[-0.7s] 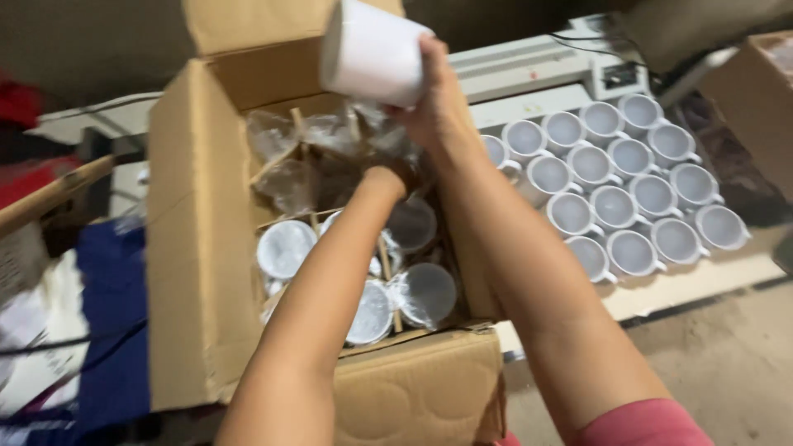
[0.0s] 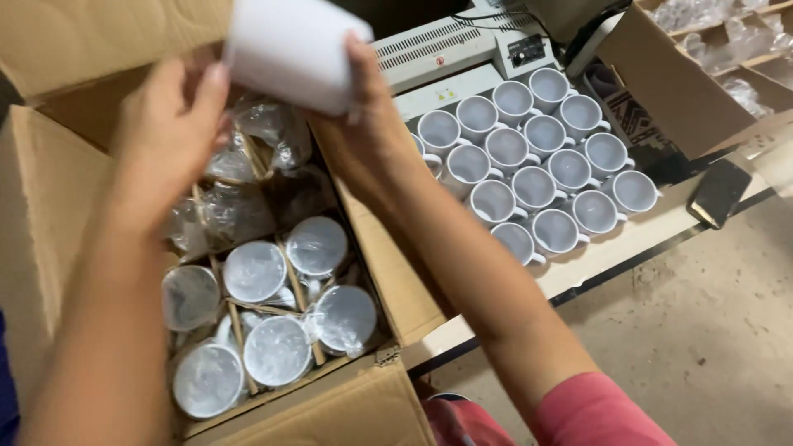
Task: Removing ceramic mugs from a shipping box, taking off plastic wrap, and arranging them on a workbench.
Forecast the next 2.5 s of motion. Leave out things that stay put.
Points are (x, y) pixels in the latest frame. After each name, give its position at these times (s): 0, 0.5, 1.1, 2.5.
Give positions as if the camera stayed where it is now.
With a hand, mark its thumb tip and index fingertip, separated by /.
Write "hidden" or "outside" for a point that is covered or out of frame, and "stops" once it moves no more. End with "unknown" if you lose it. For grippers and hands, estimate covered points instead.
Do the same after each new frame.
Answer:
white ceramic mug: (297, 52) (455, 115) (429, 161) hidden
left hand: (222, 70)/(221, 70) (450, 63)/(442, 92) (463, 115)/(444, 114) (239, 68)/(225, 74)
right hand: (356, 46)/(330, 35) (441, 146)/(488, 95) (411, 181)/(445, 139) (284, 122)/(286, 84)

